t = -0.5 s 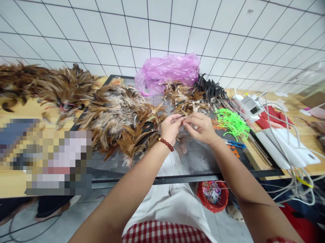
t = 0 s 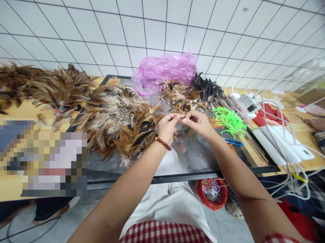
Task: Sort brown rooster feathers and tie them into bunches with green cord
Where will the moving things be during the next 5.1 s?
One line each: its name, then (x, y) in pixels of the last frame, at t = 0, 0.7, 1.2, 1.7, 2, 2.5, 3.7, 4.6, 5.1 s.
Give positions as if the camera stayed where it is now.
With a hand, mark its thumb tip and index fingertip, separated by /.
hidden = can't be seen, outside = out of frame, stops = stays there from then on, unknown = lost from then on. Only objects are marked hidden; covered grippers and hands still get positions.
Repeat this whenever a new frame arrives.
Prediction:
left hand: (183, 115)/(181, 117) (180, 115)/(179, 116) (181, 113)/(178, 116) (185, 118)/(185, 117) (187, 121)/(188, 120) (183, 113)/(181, 115) (183, 118)/(183, 123) (186, 124)/(186, 132) (181, 120)/(182, 127)
right hand: (182, 120)/(186, 122) (177, 125)/(182, 107) (180, 120)/(180, 122) (186, 118)/(182, 118) (187, 117)/(184, 117) (181, 117)/(182, 122) (186, 114)/(186, 117) (185, 119)/(185, 121) (184, 119)/(185, 123)

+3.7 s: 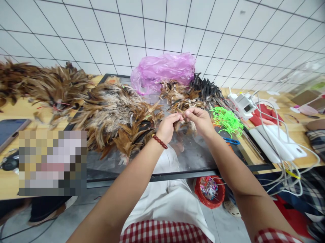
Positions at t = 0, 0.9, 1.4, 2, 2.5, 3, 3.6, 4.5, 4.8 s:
left hand: (181, 116)/(182, 121) (185, 123)/(184, 130) (180, 119)/(181, 126) (183, 114)/(184, 116) (184, 116)/(183, 116) (179, 111)/(181, 111) (179, 111)/(180, 112) (180, 112)/(181, 113) (182, 111)/(180, 112)
right hand: (185, 113)/(185, 116) (183, 118)/(184, 120) (183, 118)/(184, 121) (184, 120)/(185, 111) (185, 113)/(185, 115) (179, 117)/(179, 120) (180, 119)/(184, 110) (180, 117)/(183, 111) (180, 118)/(181, 113)

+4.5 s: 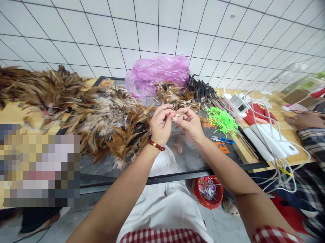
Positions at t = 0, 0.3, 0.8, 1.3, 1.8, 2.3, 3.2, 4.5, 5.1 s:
thin tying cord: (173, 117) (172, 117) (178, 117) (180, 116) (178, 118) (180, 117) hidden hidden hidden
gathered brown rooster feathers: hidden hidden hidden hidden hidden hidden hidden (176, 110) (175, 92)
left hand: (173, 114)/(175, 114) (175, 112)/(174, 113) (183, 116)/(180, 116) (173, 113)/(170, 117) (179, 119)/(169, 116) (179, 114)/(180, 119) (203, 144)/(204, 140) (177, 108)/(177, 106) (174, 77)/(173, 81)
right hand: (174, 118)/(177, 113) (174, 119)/(175, 115) (180, 114)/(180, 115) (184, 110)/(185, 116) (180, 109)/(179, 119) (184, 108)/(187, 116) unknown

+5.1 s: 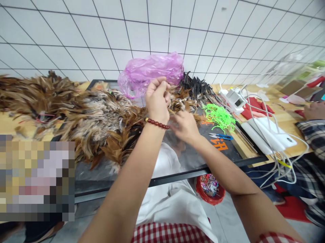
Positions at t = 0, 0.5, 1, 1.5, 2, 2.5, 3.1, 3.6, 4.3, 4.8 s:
gathered brown rooster feathers: (168, 91) (175, 113) (184, 115) (182, 111) (182, 111) (181, 117) (179, 116) (184, 119) (174, 117) (184, 120)
left hand: (165, 76)/(164, 80) (175, 109)/(175, 108) (184, 116)/(185, 115) (181, 117)/(185, 107) (176, 106)/(182, 107) (186, 107)/(184, 108) (178, 111)/(176, 112) (187, 113)/(184, 112) (173, 106)/(171, 109) (183, 113)/(182, 113)
right hand: (169, 124)/(170, 120) (190, 117)/(191, 109) (194, 109)/(193, 110) (190, 114)/(191, 114) (189, 109)/(190, 104) (182, 114)/(183, 117) (183, 112)/(184, 114) (181, 115)/(183, 118) (181, 121)/(181, 122) (186, 109)/(188, 112)

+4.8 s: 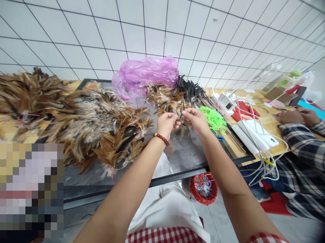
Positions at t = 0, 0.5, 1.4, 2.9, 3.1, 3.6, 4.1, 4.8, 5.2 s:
gathered brown rooster feathers: (179, 122) (179, 122) (174, 119) (174, 118) (179, 118) (177, 117) (181, 118) (165, 107) (176, 113)
left hand: (178, 115)/(177, 116) (180, 120)/(179, 119) (173, 113)/(172, 113) (173, 112)/(172, 113) (177, 116)/(176, 116) (176, 116)/(177, 117) (183, 118)/(184, 121) (170, 108)/(170, 109) (174, 114)/(175, 116)
right hand: (181, 112)/(183, 114) (180, 112)/(181, 112) (180, 109)/(180, 111) (183, 111)/(185, 114) (179, 112)/(183, 111) (178, 114)/(181, 111) (179, 113)/(181, 117) (180, 121)/(180, 122) (181, 120)/(183, 121)

